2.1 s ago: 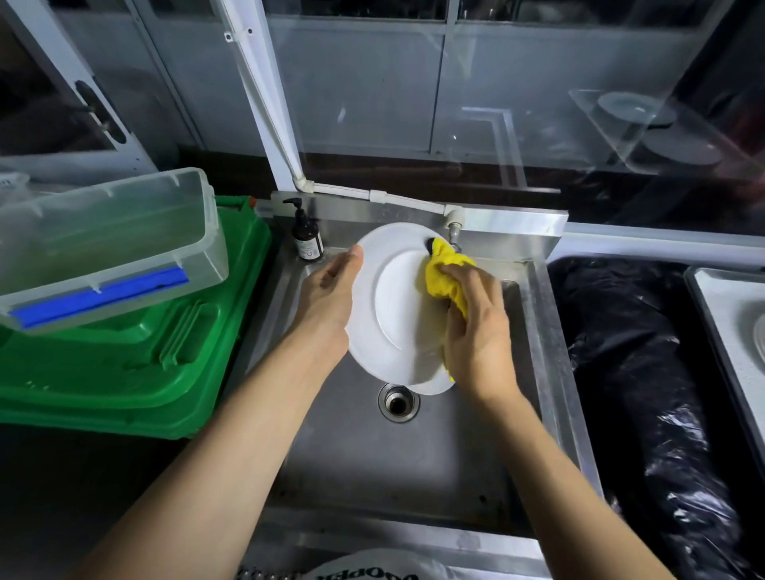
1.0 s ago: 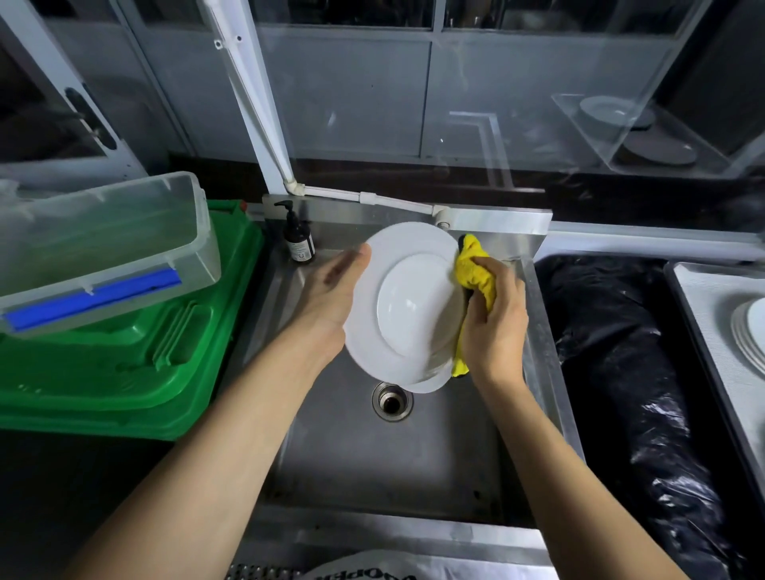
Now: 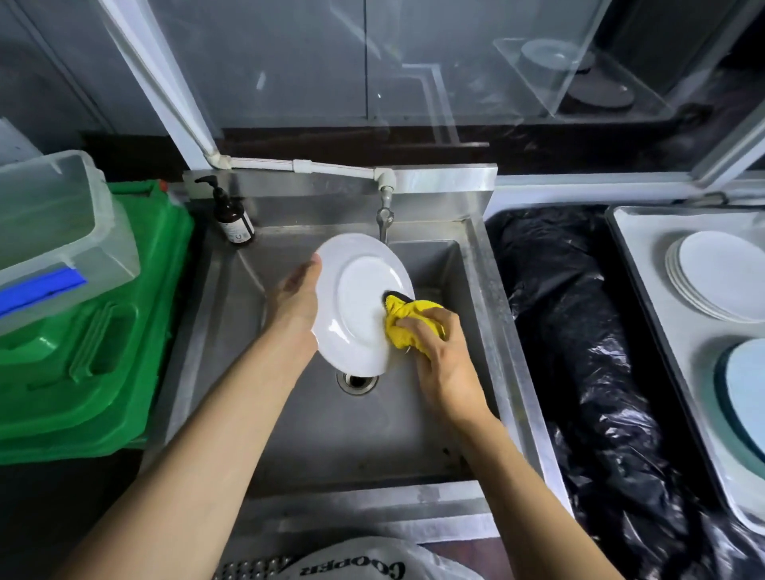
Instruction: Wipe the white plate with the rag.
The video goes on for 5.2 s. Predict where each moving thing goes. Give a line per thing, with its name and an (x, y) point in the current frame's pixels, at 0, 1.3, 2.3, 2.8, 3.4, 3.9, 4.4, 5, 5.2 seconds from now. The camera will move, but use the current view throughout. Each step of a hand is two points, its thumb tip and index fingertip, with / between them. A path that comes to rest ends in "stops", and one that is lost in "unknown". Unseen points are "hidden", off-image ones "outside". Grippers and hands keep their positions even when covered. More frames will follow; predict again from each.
white plate: (362, 305) (417, 327) (461, 330) (576, 309) (711, 290) (741, 282) (727, 277) (735, 275) (735, 275)
yellow rag: (411, 321) (512, 388) stops
left hand: (323, 253)/(326, 266) (446, 343)/(443, 339) (403, 302)/(403, 293) (537, 276)/(536, 267) (710, 259)/(710, 254) (737, 247)/(729, 251) (740, 256)/(713, 255) (736, 257)/(744, 252) (727, 255)/(740, 248)
right hand: (420, 344)/(410, 323) (471, 303)/(466, 331) (540, 341)/(532, 336) (676, 320)/(671, 318) outside outside outside outside outside

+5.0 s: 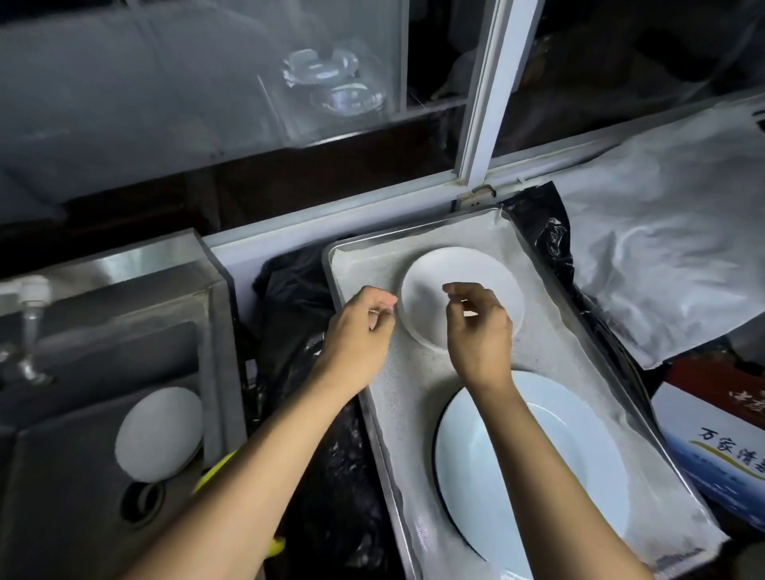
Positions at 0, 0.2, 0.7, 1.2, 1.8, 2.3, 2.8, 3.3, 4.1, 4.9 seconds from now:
white plate: (159, 433) (159, 433) (159, 433) (159, 433) (159, 433) (159, 433) (161, 432) (169, 430) (104, 509) (53, 534)
left hand: (384, 314)/(395, 305) (345, 328)/(358, 315) (173, 403)/(193, 385) outside outside outside/(7, 491) (96, 471)/(101, 450) (113, 466)/(117, 446) (31, 547)/(31, 532) outside
right hand: (456, 305)/(443, 291) (415, 312)/(402, 300) (259, 371)/(248, 350) (32, 487)/(16, 469) outside (117, 462)/(104, 456) (192, 430)/(193, 418) (198, 433)/(197, 421) (125, 479)/(139, 465) (88, 540)/(77, 526)

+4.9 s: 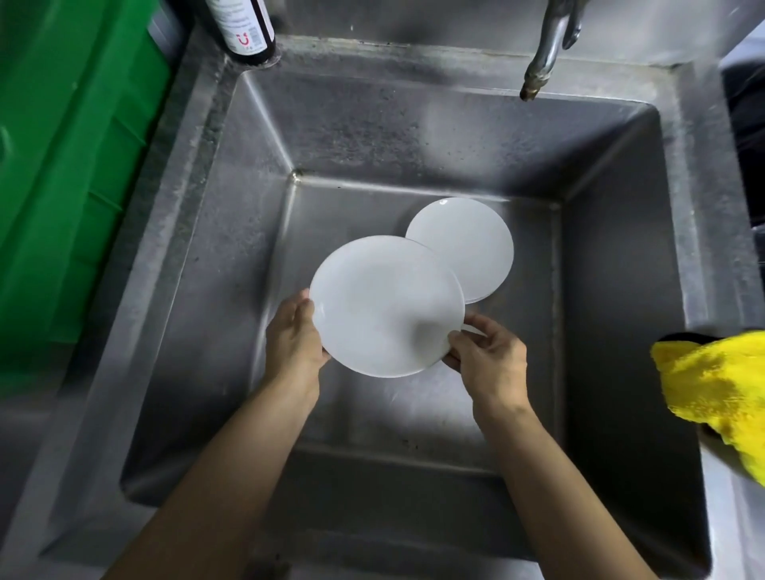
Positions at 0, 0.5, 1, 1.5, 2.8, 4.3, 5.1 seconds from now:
white plate: (386, 306) (393, 296) (447, 305) (519, 316) hidden hidden hidden
yellow rag: (717, 390) (717, 390) (717, 390) (720, 384) outside outside hidden
left hand: (310, 296)/(317, 287) (315, 273)/(326, 268) (366, 246)/(376, 246) (420, 225)/(430, 232) unknown
right hand: (456, 337)/(455, 315) (448, 356)/(458, 341) (597, 342)/(602, 306) (665, 388)/(747, 350) unknown

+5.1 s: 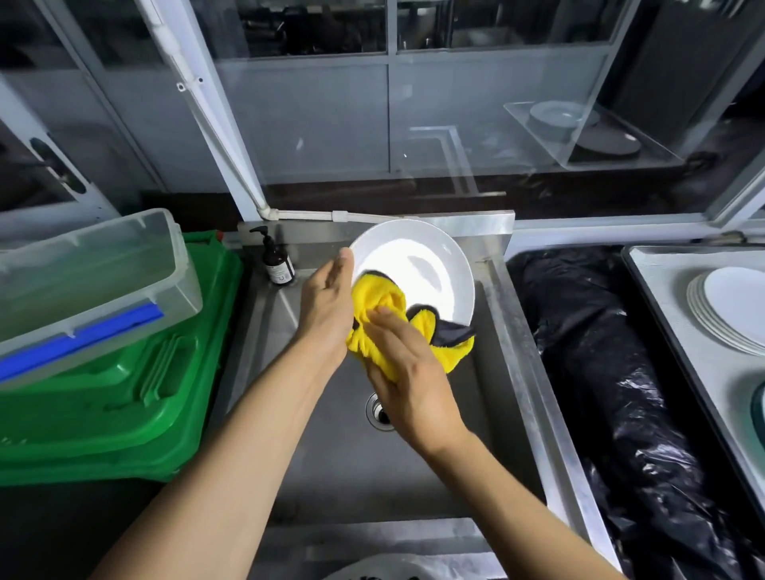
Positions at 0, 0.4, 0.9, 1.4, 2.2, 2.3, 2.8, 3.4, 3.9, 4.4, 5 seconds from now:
white plate: (409, 291) (416, 312) (413, 307) (403, 309) (390, 280) (391, 282) (391, 279) (413, 301) (413, 296) (411, 323) (405, 334)
yellow rag: (397, 325) (410, 280) (404, 292) (439, 249) (397, 331) (397, 331) (415, 328) (459, 391) (464, 389) (511, 289) (442, 258)
left hand: (349, 249)/(363, 263) (355, 260)/(369, 275) (344, 258)/(362, 275) (339, 258)/(356, 279) (316, 249)/(328, 250) (317, 252)/(332, 253) (340, 247)/(352, 260) (352, 291)/(357, 301) (353, 277)/(354, 277) (371, 287)/(378, 287) (379, 278)/(386, 276)
right hand: (367, 356)/(367, 322) (375, 318)/(377, 282) (369, 322)/(370, 286) (427, 275)/(423, 245) (384, 377)/(392, 336) (380, 370)/(392, 332) (406, 342)/(412, 326) (460, 330)/(458, 318) (471, 319)/(469, 319) (530, 265)/(533, 254) (432, 285)/(434, 257)

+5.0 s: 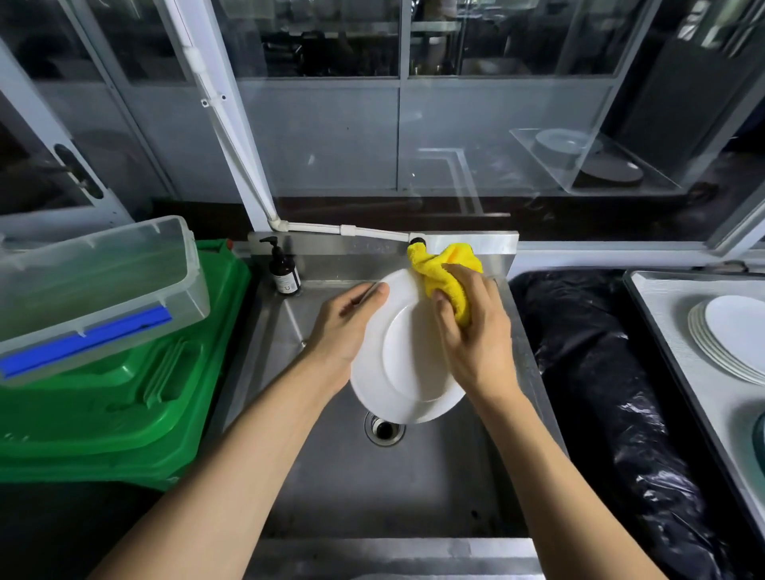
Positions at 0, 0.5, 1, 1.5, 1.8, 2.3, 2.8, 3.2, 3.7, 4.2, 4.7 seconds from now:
white plate: (409, 346) (401, 343) (414, 313) (403, 293) (408, 309) (404, 326) (406, 332) (412, 317) (410, 303) (421, 331) (410, 318)
yellow rag: (447, 273) (422, 264) (395, 320) (467, 341) (492, 307) (496, 267) (441, 291) (397, 301) (396, 312) (416, 295) (456, 319)
left hand: (386, 289)/(393, 288) (389, 285)/(397, 287) (375, 276)/(381, 276) (353, 249)/(362, 250) (360, 264)/(371, 263) (365, 273)/(367, 272) (377, 273)/(374, 273) (363, 272)/(369, 270) (361, 257)/(367, 262) (378, 286)/(384, 282) (363, 265)/(369, 269)
right hand: (437, 298)/(440, 271) (417, 295)/(411, 271) (375, 362)/(374, 332) (468, 355)/(466, 329) (505, 287)/(508, 282) (506, 250)/(526, 233) (421, 287)/(438, 239) (394, 351)/(388, 307) (386, 357)/(386, 315) (397, 308)/(397, 269) (468, 293)/(472, 281)

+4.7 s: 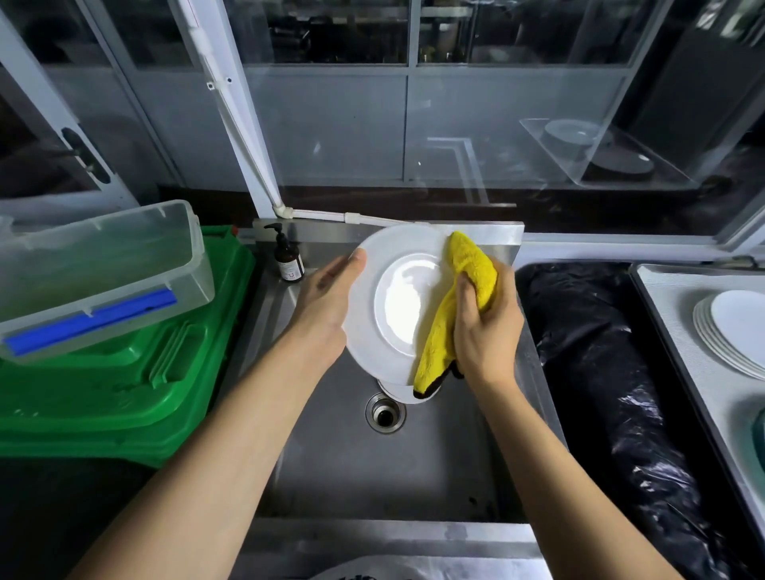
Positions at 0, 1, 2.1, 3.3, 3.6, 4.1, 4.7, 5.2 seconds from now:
white plate: (411, 304) (399, 283) (420, 322) (438, 330) (431, 345) (439, 327) (449, 339) (474, 340)
yellow rag: (457, 305) (394, 335) (527, 365) (532, 393) stops
left hand: (366, 249)/(371, 253) (346, 253)/(349, 256) (386, 282)/(381, 284) (460, 347)/(464, 341) (465, 364)/(467, 362) (463, 359)/(453, 334) (396, 319)/(395, 297) (416, 309)/(425, 290)
right hand: (470, 279)/(474, 268) (378, 382)/(372, 349) (523, 361)/(546, 355) (496, 306)/(489, 330) (490, 351)/(490, 352) (498, 348)/(494, 344) (512, 346)/(506, 339) (551, 354)/(540, 345)

